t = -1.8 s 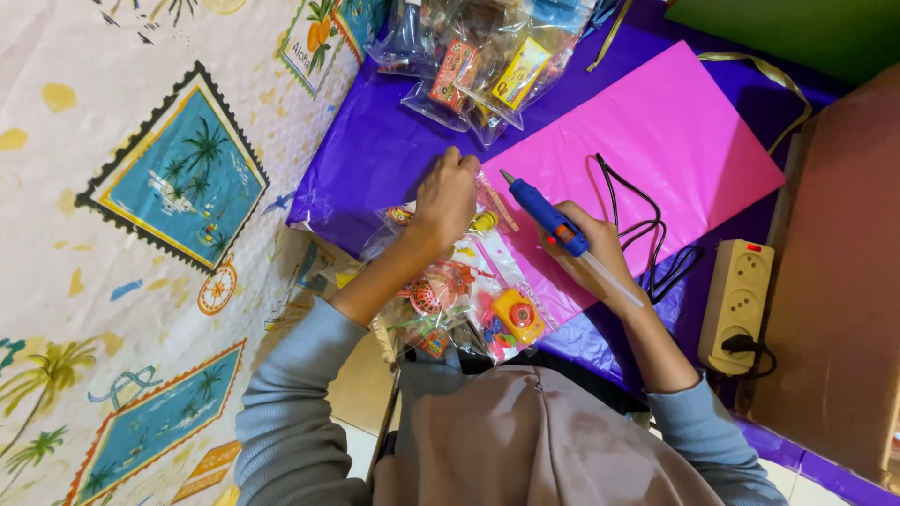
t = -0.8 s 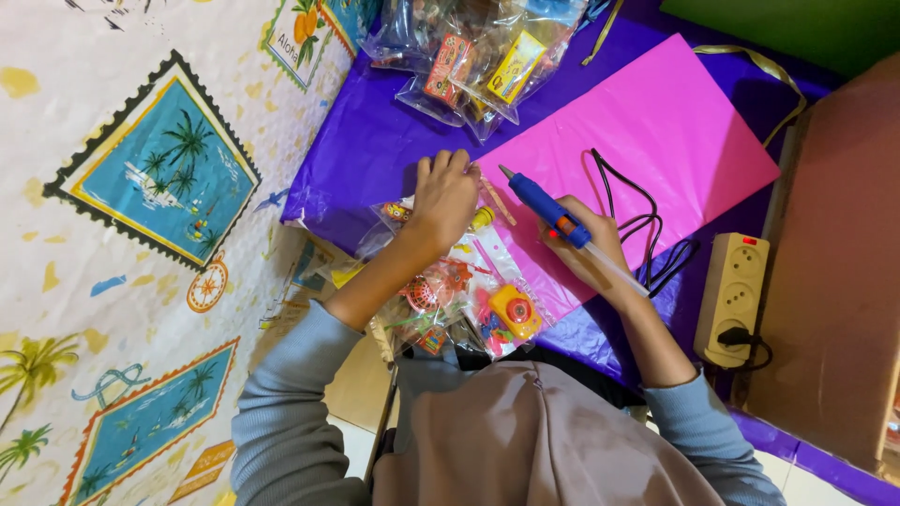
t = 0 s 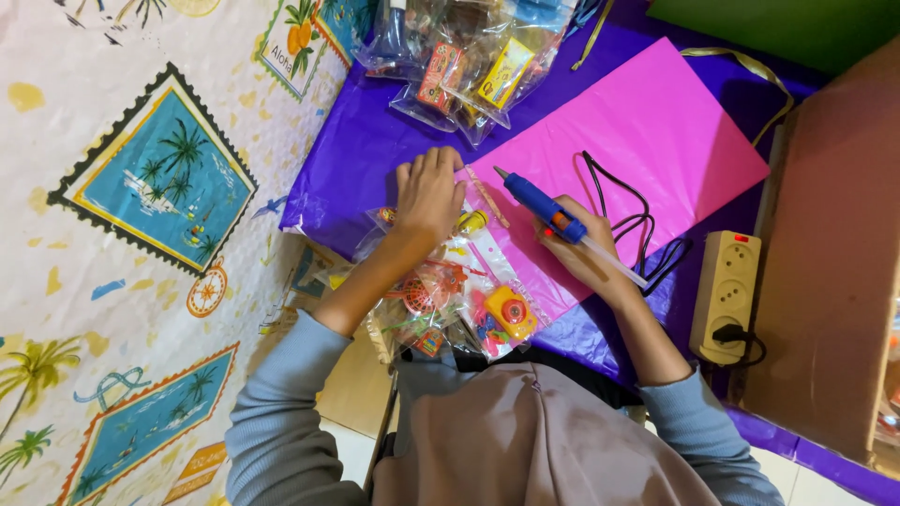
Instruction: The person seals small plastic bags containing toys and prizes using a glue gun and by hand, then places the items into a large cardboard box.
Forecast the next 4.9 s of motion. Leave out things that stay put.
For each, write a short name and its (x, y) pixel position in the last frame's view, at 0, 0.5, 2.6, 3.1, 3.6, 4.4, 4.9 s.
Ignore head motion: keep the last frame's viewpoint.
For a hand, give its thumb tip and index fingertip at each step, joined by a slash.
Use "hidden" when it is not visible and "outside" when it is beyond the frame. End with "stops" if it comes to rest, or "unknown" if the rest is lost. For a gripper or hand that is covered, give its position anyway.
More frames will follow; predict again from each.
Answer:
blue hot glue gun: (543, 207) (549, 227) (547, 230) (547, 230) (547, 230) (540, 231) (554, 222)
left hand: (464, 186)/(458, 170) (470, 176)/(461, 178) (471, 193)/(461, 188) (471, 193)/(461, 188) (486, 196)/(479, 189) (487, 218)/(484, 192) (500, 211)/(483, 197)
right hand: (537, 231)/(537, 215) (577, 256)/(558, 213) unknown

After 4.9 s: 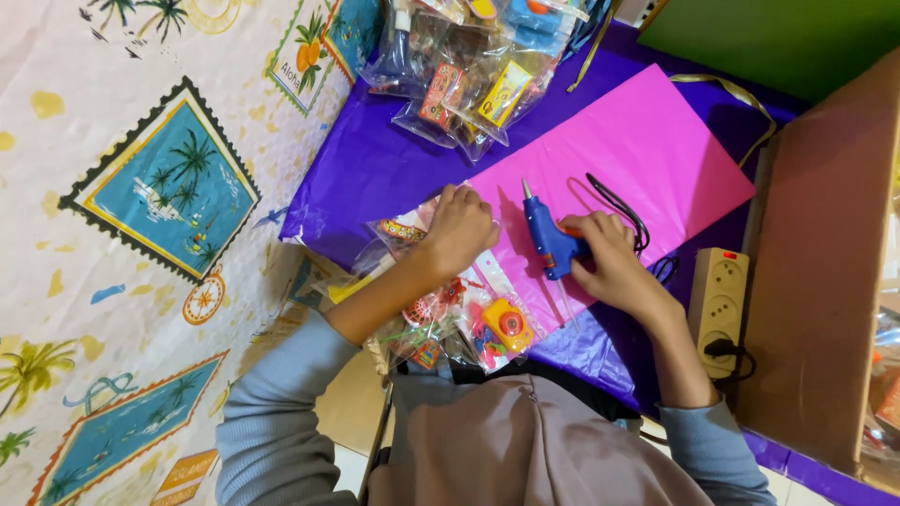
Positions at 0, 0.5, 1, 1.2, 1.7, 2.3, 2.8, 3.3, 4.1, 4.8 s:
blue hot glue gun: (550, 238) (559, 243) (533, 222) (529, 219) (526, 216) (525, 219) (522, 223) (529, 230) (531, 231) (539, 221)
small clear bag with blue and yellow toy: hidden (466, 207) (464, 190) (462, 190) (462, 190) (464, 190) (465, 190) (473, 192) stops
left hand: (497, 226)/(481, 212) (480, 194)/(472, 203) (467, 176)/(468, 188) (464, 174)/(466, 186) (463, 173)/(467, 184) (466, 176)/(470, 187) (468, 174)/(468, 189) (477, 178)/(475, 194) (478, 179)/(475, 196) (487, 187)/(481, 201)
right hand: (572, 271)/(561, 231) (560, 265)/(561, 238) (532, 248)/(538, 222) (530, 242)/(536, 217) (530, 239)/(536, 214) (526, 238)/(536, 219) (537, 233)/(530, 216) (534, 243)/(540, 226) (543, 244)/(544, 232) (540, 248)/(538, 230)

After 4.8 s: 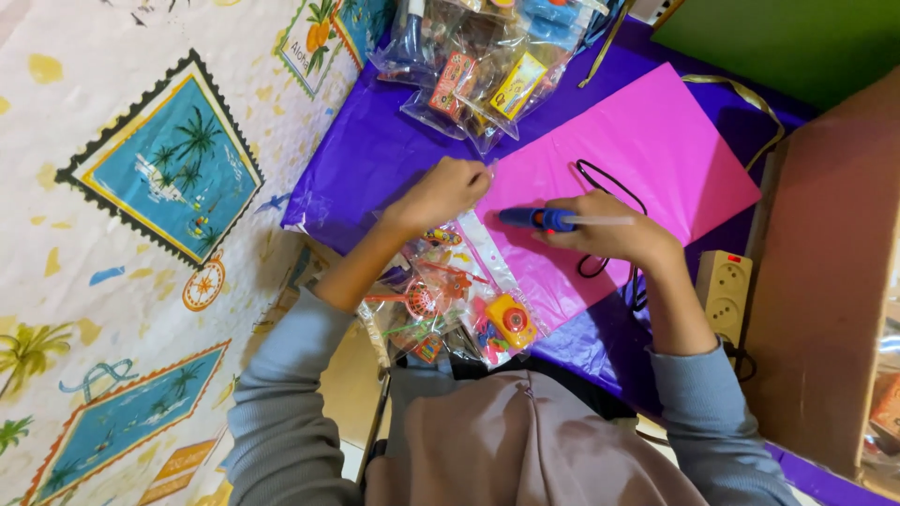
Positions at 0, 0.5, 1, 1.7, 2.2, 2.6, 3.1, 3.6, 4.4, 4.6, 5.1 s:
blue hot glue gun: (540, 218) (596, 248) (590, 243) (587, 241) (578, 246) (555, 247) (542, 235) stops
small clear bag with blue and yellow toy: (480, 187) hidden hidden hidden hidden (487, 212) (495, 206) stops
left hand: (489, 181)/(482, 195) (500, 227)/(495, 203) (495, 227)/(493, 211) (490, 226)/(492, 216) (497, 216)/(495, 216) (497, 216)/(489, 209) (496, 202)/(491, 207) stops
right hand: (541, 246)/(539, 228) (605, 277)/(597, 257) (589, 275)/(586, 256) (583, 265)/(589, 247) (578, 275)/(581, 257) (553, 277)/(558, 250) (537, 262)/(549, 241) (537, 259)/(548, 243) (540, 263)/(550, 248) (541, 264)/(551, 250) (544, 265)/(557, 253)

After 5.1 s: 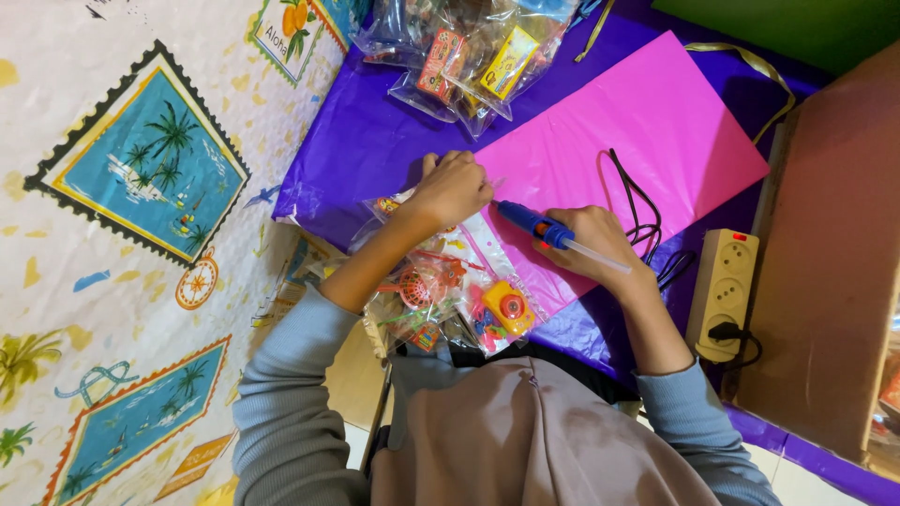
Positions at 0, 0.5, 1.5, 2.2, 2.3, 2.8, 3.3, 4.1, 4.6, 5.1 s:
blue hot glue gun: (536, 225) (538, 224) (588, 230) (593, 220) (589, 226) (552, 229) (540, 227) (544, 233) (549, 238) (543, 230)
small clear bag with blue and yellow toy: (485, 191) (486, 191) hidden (456, 206) (459, 206) (477, 206) stops
left hand: (488, 187)/(480, 191) (488, 187)/(481, 191) (491, 210)/(490, 201) (493, 209)/(495, 207) (492, 213)/(490, 212) (488, 208)/(485, 209) stops
right hand: (539, 250)/(552, 238) (537, 251)/(550, 240) (584, 258)/(593, 254) (585, 245)/(595, 244) (584, 249)/(593, 249) (550, 254)/(558, 242) (542, 254)/(546, 232) (544, 259)/(554, 245) stops

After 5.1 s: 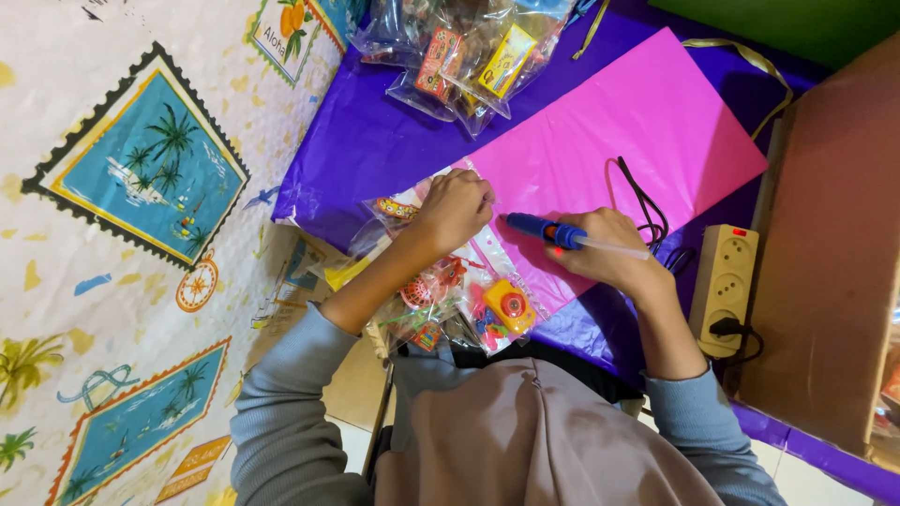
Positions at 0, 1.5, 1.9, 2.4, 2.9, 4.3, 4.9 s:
blue hot glue gun: (546, 231) (609, 221) (604, 216) (586, 240) (562, 245) (591, 237) (596, 231)
left hand: (488, 205)/(487, 205) (498, 217)/(498, 212) (498, 223)/(501, 219) (500, 214)/(503, 214) (492, 218)/(501, 213) (499, 224)/(500, 225) (497, 228)/(506, 220)
right hand: (548, 257)/(560, 245) (602, 250)/(608, 234) (600, 249)/(610, 231) (588, 266)/(590, 255) (568, 269)/(569, 251) (598, 269)/(595, 241) (622, 267)/(614, 229)

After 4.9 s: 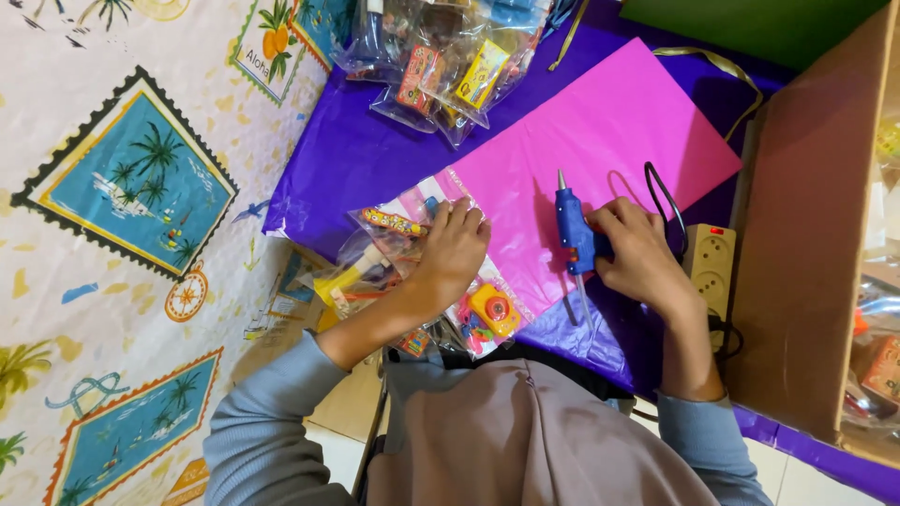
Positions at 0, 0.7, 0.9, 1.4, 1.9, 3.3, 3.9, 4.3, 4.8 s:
left hand: (480, 232)/(488, 223) (427, 199)/(410, 202) (423, 195)/(414, 204) (423, 194)/(414, 183) (476, 222)/(479, 209) (458, 203)/(454, 190) (470, 222)/(462, 187) (462, 217)/(460, 195) (467, 217)/(459, 199)
right hand: (601, 266)/(591, 229) (499, 269)/(496, 252) (451, 255)/(452, 237) (474, 242)/(467, 230) (496, 255)/(488, 219) (503, 249)/(486, 230) (503, 247)/(488, 232) (503, 247)/(490, 229) (491, 245)/(489, 228)

